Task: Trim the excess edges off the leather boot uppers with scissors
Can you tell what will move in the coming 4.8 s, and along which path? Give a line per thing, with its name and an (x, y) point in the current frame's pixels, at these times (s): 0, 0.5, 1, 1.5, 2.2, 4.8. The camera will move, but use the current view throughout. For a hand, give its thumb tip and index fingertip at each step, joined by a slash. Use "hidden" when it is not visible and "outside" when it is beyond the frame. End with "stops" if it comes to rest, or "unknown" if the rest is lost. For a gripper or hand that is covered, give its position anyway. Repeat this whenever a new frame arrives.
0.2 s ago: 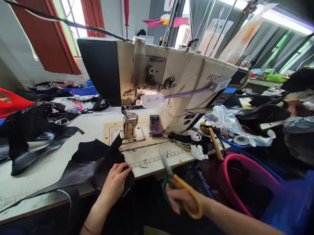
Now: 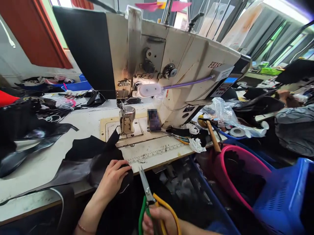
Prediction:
scissors with yellow and green handles: (150, 199) (142, 205) (140, 203) (141, 202) (140, 199) (143, 167)
left hand: (125, 170)/(132, 167) (128, 170)/(130, 170) (127, 169)/(130, 170) (133, 173)/(131, 179) (130, 189)/(130, 196) (117, 195)/(116, 199)
right hand: (150, 209)/(150, 226) (147, 208)/outside (144, 206)/(142, 233) (143, 205)/(141, 230) (144, 199)/(146, 229) (138, 179)/(139, 179)

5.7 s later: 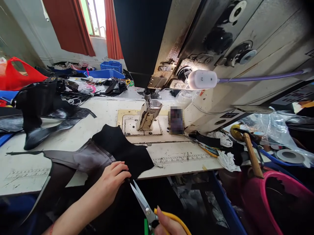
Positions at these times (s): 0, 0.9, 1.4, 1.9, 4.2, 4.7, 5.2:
brown leather boot upper with black lining: (96, 163) (91, 164) (84, 169) (84, 170) (87, 177) (84, 178) (81, 180)
scissors with yellow and green handles: (150, 214) (147, 208) (145, 204) (142, 200) (129, 208) (129, 201) (129, 195)
left hand: (117, 177)/(131, 176) (129, 179)/(123, 185) (123, 184)/(126, 187) (121, 186)/(124, 190) (116, 188)/(117, 191) (116, 190)/(117, 195) (115, 190)/(117, 195)
right hand: (157, 200)/outside (149, 210)/outside unknown

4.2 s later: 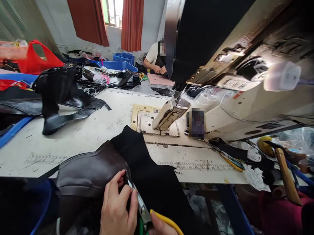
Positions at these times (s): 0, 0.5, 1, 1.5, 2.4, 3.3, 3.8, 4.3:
brown leather boot upper with black lining: (103, 173) (100, 173) (97, 175) (97, 175) (102, 175) (100, 174) (98, 174) (96, 176)
scissors with yellow and green handles: (144, 213) (143, 205) (144, 199) (144, 199) (149, 216) (145, 201) (140, 190) (135, 180)
left hand: (132, 190)/(133, 193) (132, 192)/(133, 197) (131, 191)/(133, 197) (131, 193)/(132, 200) (129, 183)/(130, 188) (132, 181)/(132, 191) (132, 182)/(132, 192) (128, 184)/(128, 194)
right hand: (140, 204)/outside (147, 192)/outside (150, 188)/outside (150, 190)/outside (157, 211)/outside (153, 193)/outside (144, 183)/(142, 223) (137, 176)/(132, 215)

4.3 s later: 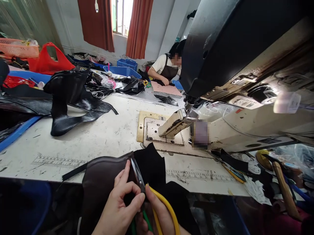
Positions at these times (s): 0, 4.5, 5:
brown leather boot upper with black lining: (107, 181) hidden (132, 140)
scissors with yellow and green handles: (143, 188) (213, 144) (159, 217)
right hand: (144, 183)/(141, 225) (208, 143)/(212, 143) (167, 225)/outside

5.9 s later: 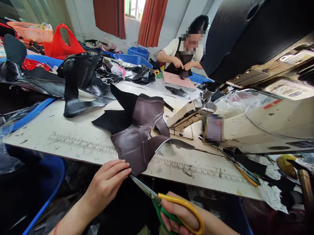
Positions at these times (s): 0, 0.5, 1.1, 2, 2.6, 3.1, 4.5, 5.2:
scissors with yellow and green handles: (155, 197) (150, 195) (143, 198) (138, 197) (132, 193) (131, 194) (132, 200) (134, 190)
left hand: (123, 174)/(132, 170) (126, 178)/(132, 173) (126, 185)/(130, 185) (116, 166)/(123, 163) (116, 166)/(122, 165) (116, 170)/(121, 171) (121, 174)/(125, 178) (117, 180)/(120, 185)
right hand: (159, 195)/(169, 231) (152, 203)/(163, 228) (146, 204)/outside (142, 195)/(141, 234) (136, 192)/(132, 228) (135, 198)/(131, 233) (138, 200)/(130, 234) (143, 188)/(132, 230)

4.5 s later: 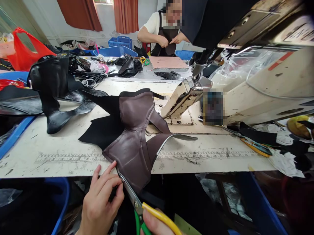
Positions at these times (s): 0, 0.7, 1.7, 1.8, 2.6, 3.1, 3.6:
brown leather boot upper with black lining: (130, 134) (131, 133) (124, 144) (124, 144) (124, 144) (123, 142) (121, 143)
scissors with yellow and green handles: (138, 206) (139, 193) (136, 204) (135, 203) (125, 199) (119, 197) (121, 193)
left hand: (119, 183)/(123, 186) (116, 190)/(120, 195) (108, 200)/(109, 207) (107, 199)/(109, 209) (104, 214)/(100, 221) (86, 186)/(81, 189) (92, 191)/(93, 196)
right hand: (142, 206)/outside (147, 189)/(144, 234) (141, 202)/outside (139, 202)/outside (128, 193)/(136, 230) (123, 195)/(130, 229) (128, 185)/(130, 223)

